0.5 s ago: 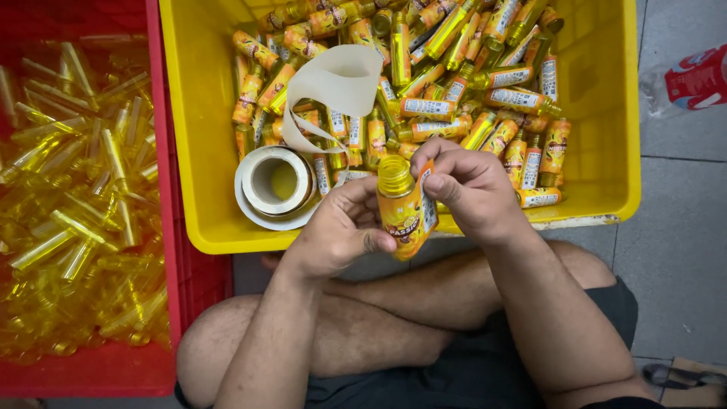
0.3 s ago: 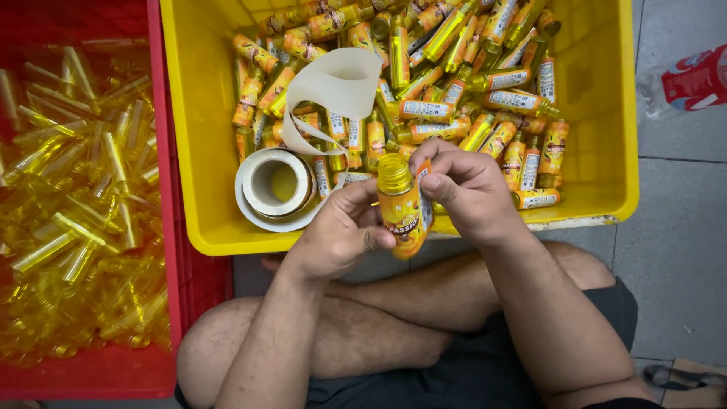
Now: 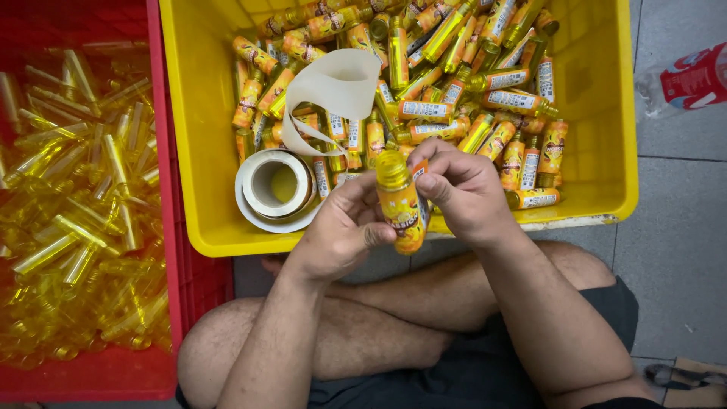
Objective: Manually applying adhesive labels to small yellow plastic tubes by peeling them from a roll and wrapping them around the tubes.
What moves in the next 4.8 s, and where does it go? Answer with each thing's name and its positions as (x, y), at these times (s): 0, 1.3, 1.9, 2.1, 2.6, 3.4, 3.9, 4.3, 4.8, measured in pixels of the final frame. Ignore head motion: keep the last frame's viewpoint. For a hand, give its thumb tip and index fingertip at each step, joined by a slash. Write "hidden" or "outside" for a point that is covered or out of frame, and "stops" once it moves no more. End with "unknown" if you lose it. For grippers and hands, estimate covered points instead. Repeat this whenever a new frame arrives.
yellow plastic tube with orange label: (400, 203) (343, 183) (391, 114) (398, 112) (398, 112) (398, 112) (398, 112) (398, 112) hidden
label roll with white backing strip: (276, 185) (276, 185) (276, 179) (269, 175) (293, 187) (277, 189) (283, 191) (283, 189) (274, 191)
orange adhesive label: hidden hidden hidden hidden (403, 158) (366, 150) (367, 171) (394, 190) (480, 145)
left hand: (393, 236)/(396, 174) (347, 176)/(344, 161) (345, 198)/(337, 177) (324, 183)/(339, 171) (345, 209)/(327, 182) (355, 195)/(374, 184) (366, 204)/(392, 192) (372, 213)/(395, 195) (342, 171)/(342, 132)
right hand: (418, 178)/(425, 197) (387, 203)/(388, 173) (436, 140)/(465, 96) (371, 183)/(383, 144) (410, 183)/(477, 110) (375, 187)/(373, 174) (392, 201)/(386, 188) (415, 172)/(399, 181) (468, 176)/(501, 140)

